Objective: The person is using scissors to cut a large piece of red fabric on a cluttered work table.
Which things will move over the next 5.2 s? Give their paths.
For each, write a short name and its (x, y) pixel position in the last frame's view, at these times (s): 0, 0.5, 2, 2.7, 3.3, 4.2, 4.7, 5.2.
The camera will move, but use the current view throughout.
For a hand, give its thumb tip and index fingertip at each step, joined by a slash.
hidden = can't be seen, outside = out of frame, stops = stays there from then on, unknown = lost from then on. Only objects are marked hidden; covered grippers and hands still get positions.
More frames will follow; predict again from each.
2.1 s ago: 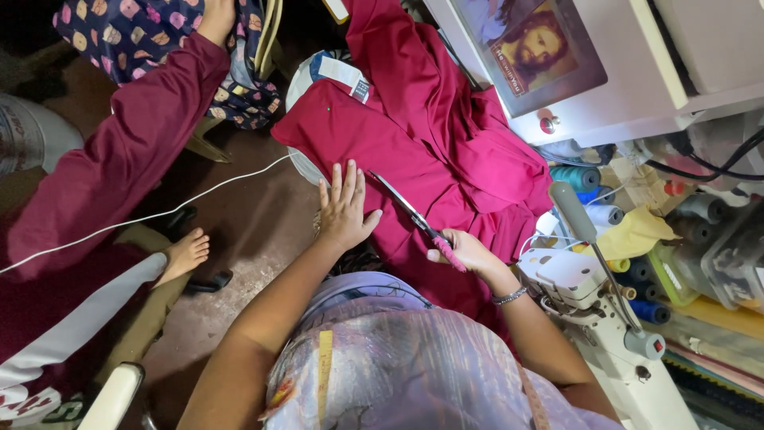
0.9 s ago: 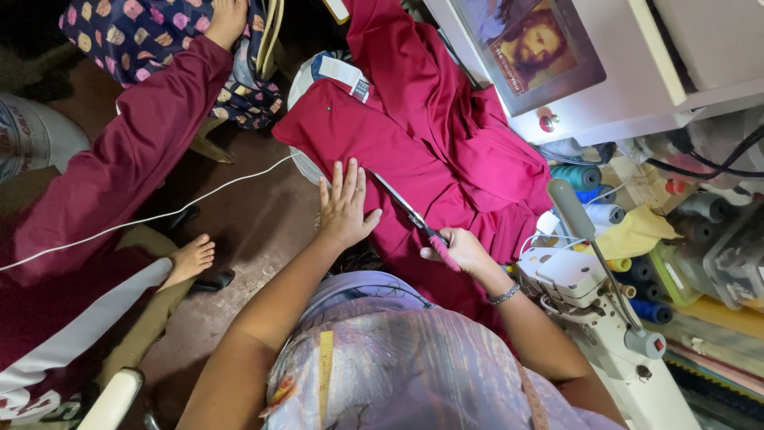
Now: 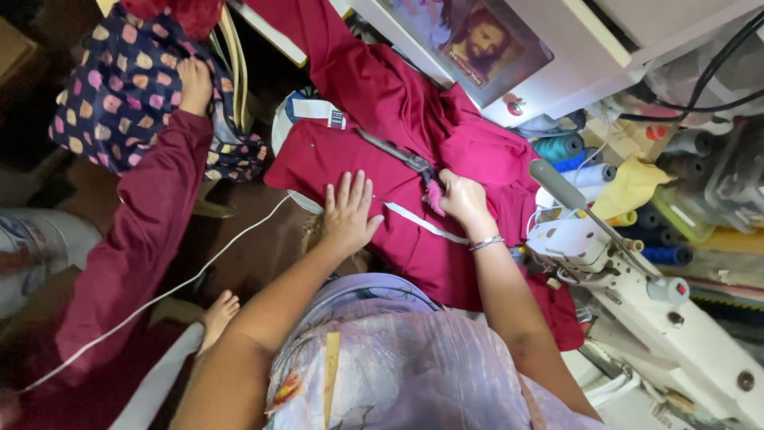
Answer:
pink-handled scissors: (415, 164) (444, 167) (466, 206) stops
large red fabric garment: (412, 170) (420, 172) (421, 178) (430, 180) (423, 180) stops
left hand: (381, 216)/(370, 179) (371, 186)/(374, 163) (337, 184)/(338, 153) (356, 148)/(368, 122) (322, 137)/(317, 128) (318, 207)/(321, 205) (358, 203)/(372, 181) (369, 215)/(383, 185)
right hand: (442, 199)/(445, 190) (468, 204)/(472, 191) (407, 187)/(409, 185) (422, 204)/(431, 183) (384, 240)/(387, 237) (355, 234)/(363, 234) (356, 230)/(361, 214) (394, 197)/(400, 195)

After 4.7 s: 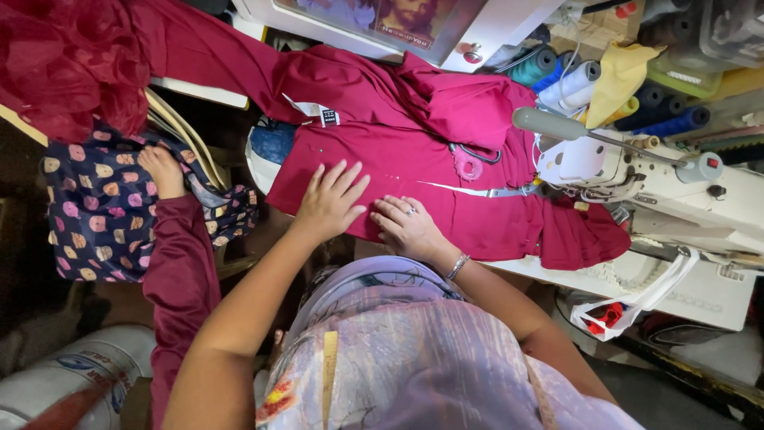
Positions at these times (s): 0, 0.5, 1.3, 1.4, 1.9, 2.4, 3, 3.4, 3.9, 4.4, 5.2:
pink-handled scissors: (466, 159) (466, 159) (466, 159) (466, 159) (466, 159) (466, 159) (454, 153) (452, 159) (475, 196) (465, 191) (446, 187)
large red fabric garment: (408, 155) (409, 155) (420, 156) (421, 154) (425, 151) (423, 150) (409, 151) (410, 151) (410, 149) (406, 147) (403, 149)
left hand: (364, 207)/(367, 180) (378, 212)/(379, 177) (376, 211)/(380, 176) (376, 208)/(380, 175) (382, 204)/(384, 171) (395, 206)/(385, 174) (396, 207)/(382, 174) (405, 216)/(395, 183) stops
right hand: (374, 234)/(372, 217) (394, 183)/(398, 178) (501, 209)/(501, 211) (541, 216)/(540, 218) (595, 197)/(596, 204) (479, 185)/(480, 173) (466, 168)/(470, 158) (479, 189)/(487, 183) (501, 229)/(516, 215) (492, 223)/(504, 208) (473, 217)/(483, 201)

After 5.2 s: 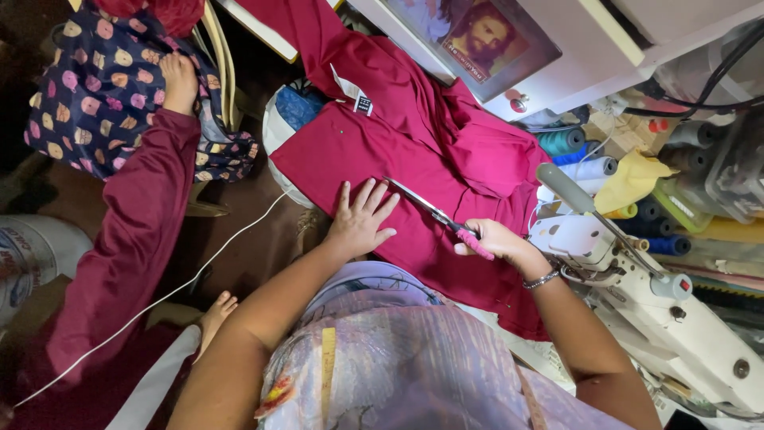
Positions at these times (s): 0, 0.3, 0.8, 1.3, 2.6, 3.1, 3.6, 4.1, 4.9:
pink-handled scissors: (443, 219) (442, 218) (440, 219) (432, 217) (425, 211) (415, 205) (414, 205) (409, 200) (400, 193)
left hand: (397, 230)/(398, 195) (396, 231)/(398, 195) (395, 232)/(396, 195) (395, 232)/(395, 196) (391, 234)/(393, 197) (390, 235)/(392, 198) (391, 237)/(389, 196) (387, 241)/(372, 186) (385, 242)/(373, 185)
right hand: (456, 256)/(471, 245) (456, 257)/(469, 247) (453, 257)/(468, 250) (442, 255)/(458, 246) (436, 249)/(449, 243) (425, 243)/(435, 235) (422, 243)/(436, 238) (415, 237)/(433, 234) (406, 224)/(421, 226)

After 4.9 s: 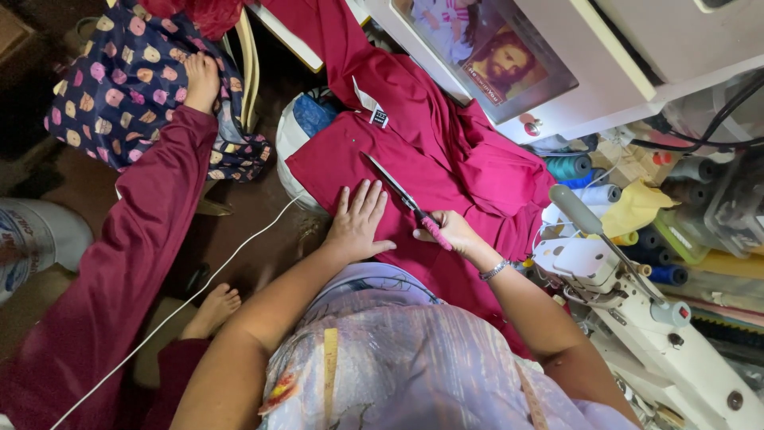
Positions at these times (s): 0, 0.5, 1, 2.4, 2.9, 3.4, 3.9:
pink-handled scissors: (411, 203) (409, 197) (399, 192) (393, 184) (393, 185) (432, 181) (432, 154)
large red fabric garment: (427, 178) (428, 176) (427, 176) (428, 176) (429, 177) (421, 180) (435, 193)
left hand: (393, 250)/(386, 194) (387, 234)/(376, 183) (387, 237)/(376, 183) (380, 218)/(354, 160) (379, 219)/(354, 161) (371, 218)/(356, 167) (389, 244)/(385, 196)
right hand: (414, 234)/(429, 237) (411, 231)/(426, 231) (402, 223)/(418, 225) (396, 216)/(408, 216) (394, 213)/(410, 218) (430, 222)/(450, 213) (437, 178)/(446, 177)

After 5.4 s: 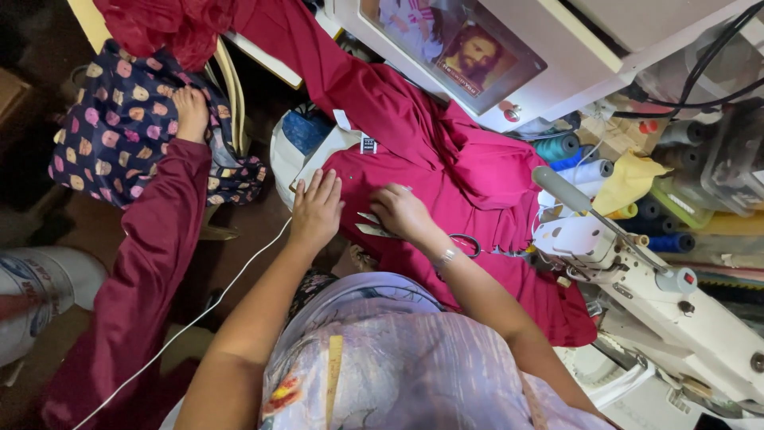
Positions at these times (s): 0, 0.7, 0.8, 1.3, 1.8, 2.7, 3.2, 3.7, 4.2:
large red fabric garment: (427, 186) (423, 184) (424, 185) (431, 184) (443, 189) (434, 190) (430, 184) (423, 186) (423, 186)
left hand: (344, 202)/(341, 179) (343, 205)/(340, 169) (347, 204)/(340, 168) (350, 201)/(342, 165) (353, 193)/(350, 161) (356, 196)/(346, 164) (342, 195)/(329, 167) (304, 205)/(298, 211) (298, 209)/(288, 211)
right hand: (374, 207)/(376, 200) (354, 180)/(357, 179) (354, 182)/(358, 179) (389, 191)/(394, 191) (534, 271)/(534, 272) (456, 271)/(460, 256) (450, 261)/(450, 247) (444, 261)/(450, 250) (442, 256)/(454, 253)

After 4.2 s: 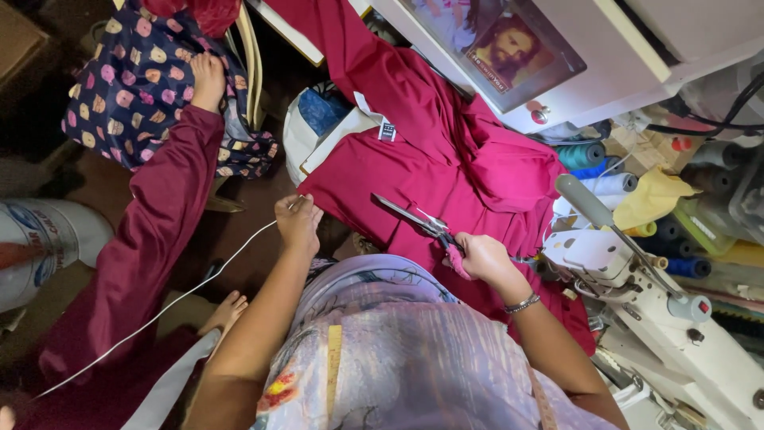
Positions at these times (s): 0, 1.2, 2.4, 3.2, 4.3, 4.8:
pink-handled scissors: (434, 229) (441, 212) (402, 198) (394, 195) (377, 184) (374, 182)
left hand: (310, 192)/(299, 192) (326, 204)/(315, 187) (325, 214)/(311, 181) (322, 214)/(308, 182) (320, 212)/(303, 179) (320, 212)/(300, 178)
right hand: (451, 256)/(463, 254) (459, 252)/(467, 244) (410, 229)/(422, 228) (399, 224)/(418, 226) (379, 213)/(399, 217) (376, 213)/(397, 217)

